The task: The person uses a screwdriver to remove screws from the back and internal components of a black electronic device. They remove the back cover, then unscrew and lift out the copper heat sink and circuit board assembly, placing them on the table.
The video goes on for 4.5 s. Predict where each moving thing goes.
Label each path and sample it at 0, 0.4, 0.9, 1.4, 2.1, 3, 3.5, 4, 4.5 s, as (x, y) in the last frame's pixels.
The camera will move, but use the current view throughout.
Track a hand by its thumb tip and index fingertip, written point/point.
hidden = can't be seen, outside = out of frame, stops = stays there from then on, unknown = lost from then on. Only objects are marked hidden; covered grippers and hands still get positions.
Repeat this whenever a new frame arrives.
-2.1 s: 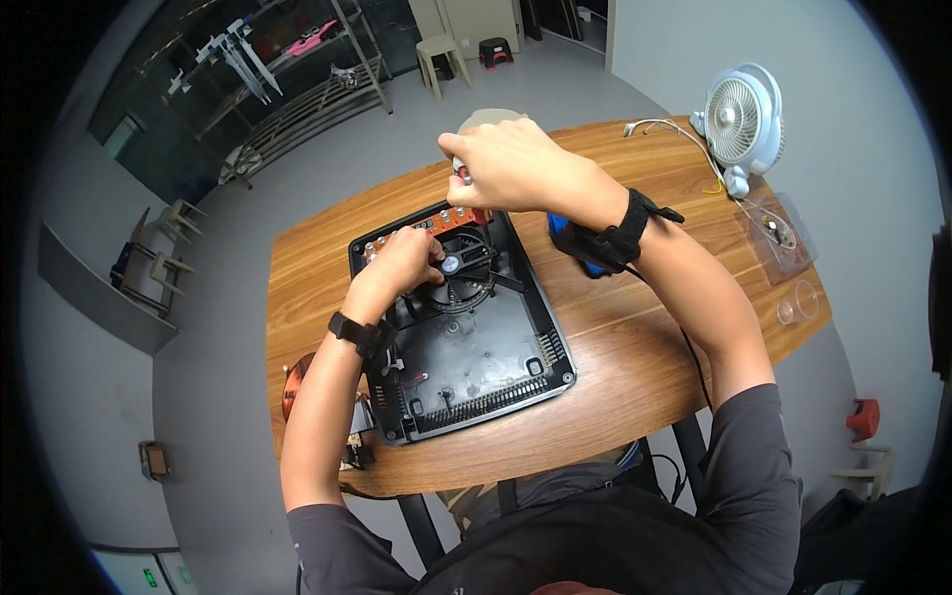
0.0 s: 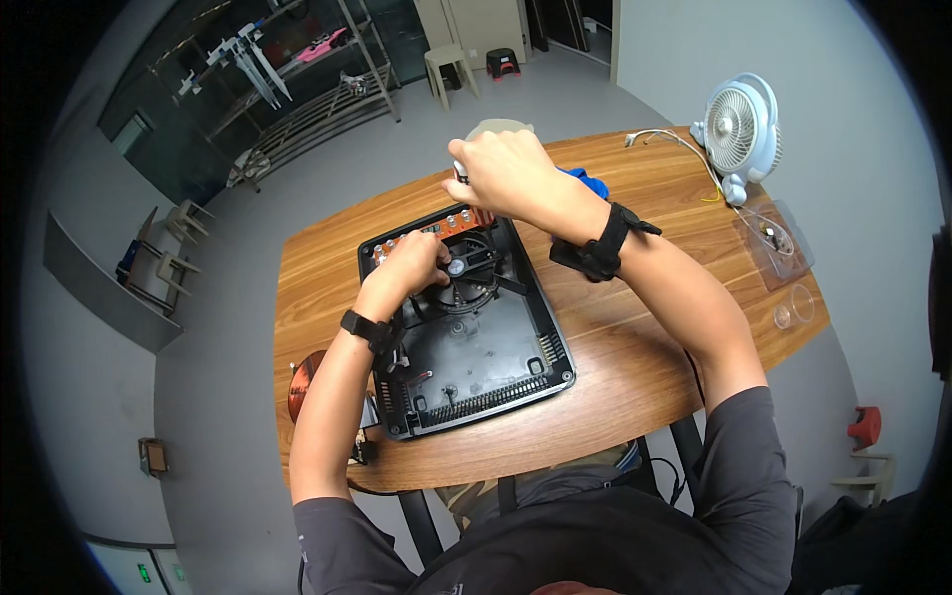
right hand: (449, 188)/(470, 167) (452, 192)/(465, 167) (451, 190)/(455, 173) (452, 184)/(461, 163) (463, 191)/(459, 164) (451, 187)/(452, 167) (460, 187)/(458, 161) (454, 189)/(452, 171) (455, 193)/(452, 159)

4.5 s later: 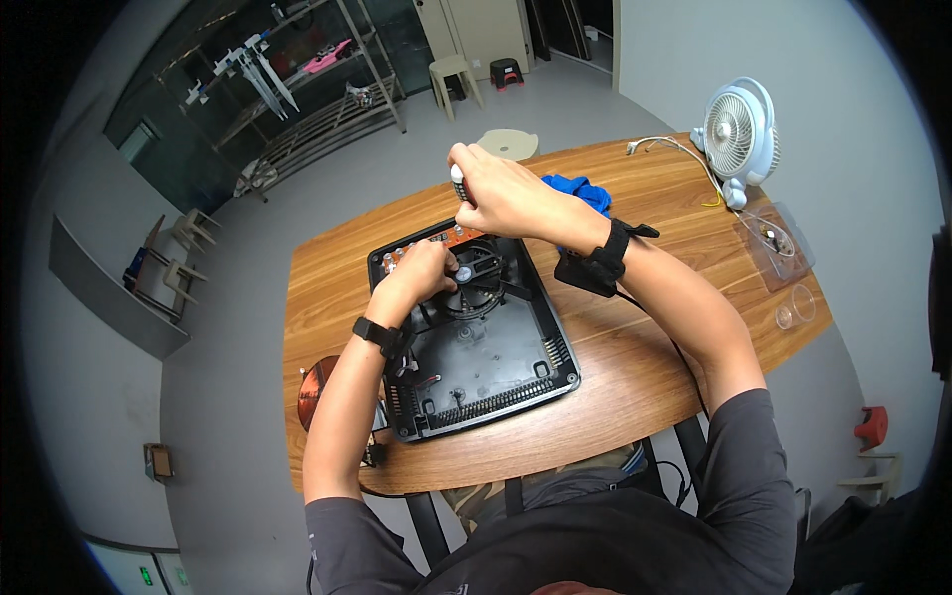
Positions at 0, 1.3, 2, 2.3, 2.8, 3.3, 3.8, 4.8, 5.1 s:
red and black screwdriver with white cap: (466, 195) (473, 194) (480, 189) (457, 210) (426, 239) (439, 239) (424, 222) (398, 239) (398, 237)
left hand: (450, 290)/(451, 270) (486, 264)/(483, 251) (482, 254)/(474, 248) (382, 289)/(380, 290) (327, 365)/(324, 368) (375, 352)/(367, 343) (370, 309)/(366, 300) (430, 300)/(423, 280) (431, 301)/(425, 280)
right hand: (461, 202)/(458, 169) (476, 196)/(468, 168) (472, 187)/(470, 154) (453, 192)/(451, 158) (418, 223)/(410, 187) (426, 226)/(425, 190) (408, 212)/(413, 178) (388, 239)/(387, 206) (388, 237)/(386, 204)

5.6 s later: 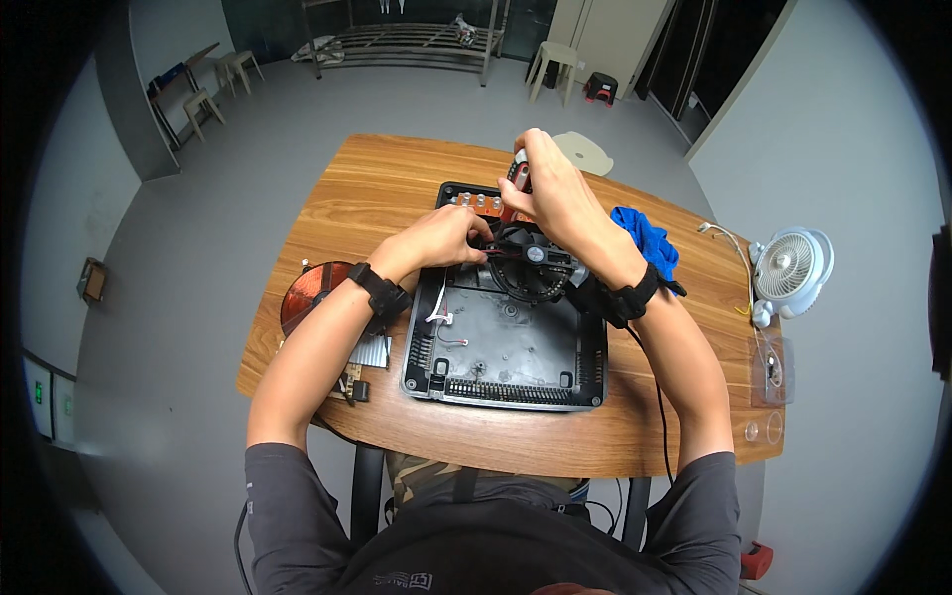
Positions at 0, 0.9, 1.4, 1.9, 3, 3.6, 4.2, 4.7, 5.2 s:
red and black screwdriver with white cap: (515, 190) (508, 191) (505, 193) (490, 184) (473, 175) (473, 182) stops
left hand: (482, 262)/(484, 238) (481, 260)/(480, 238) (479, 261)/(482, 238) (493, 209)/(493, 202) (491, 214)/(486, 203) stops
right hand: (504, 182)/(523, 152) (496, 183)/(518, 153) (492, 178)/(514, 158) (488, 175)/(500, 158) (476, 174)/(489, 166) (477, 170)/(491, 160) (480, 175)/(498, 163) (479, 178)/(496, 150) (481, 178)/(499, 160)

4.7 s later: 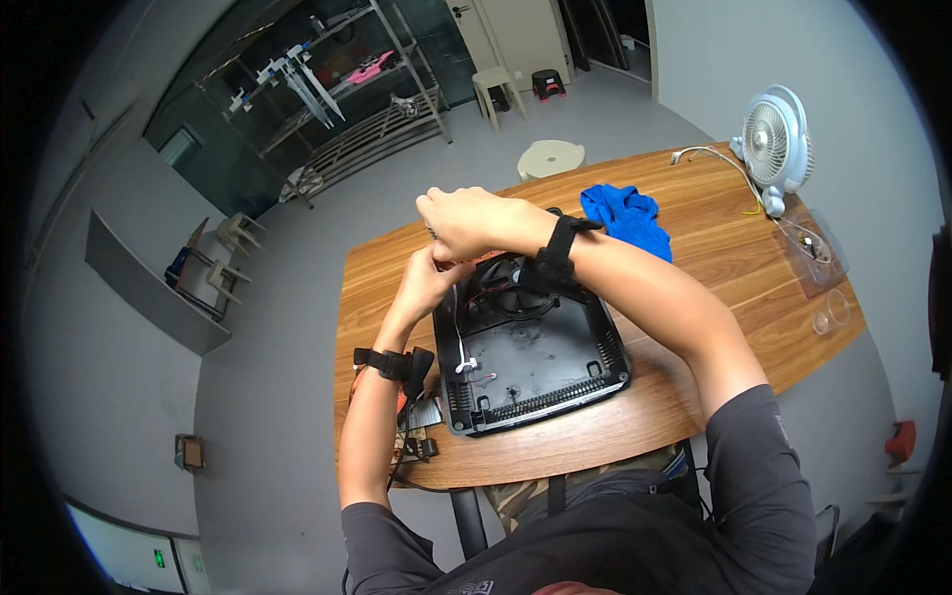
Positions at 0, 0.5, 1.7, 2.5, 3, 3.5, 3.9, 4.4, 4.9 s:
left hand: (472, 266)/(467, 258) (472, 266)/(465, 260) (469, 265)/(463, 260) (472, 260)/(458, 256) (473, 263)/(454, 257) (471, 266)/(455, 262) (473, 275)/(465, 268) (476, 275)/(467, 266) (477, 289)/(474, 280)

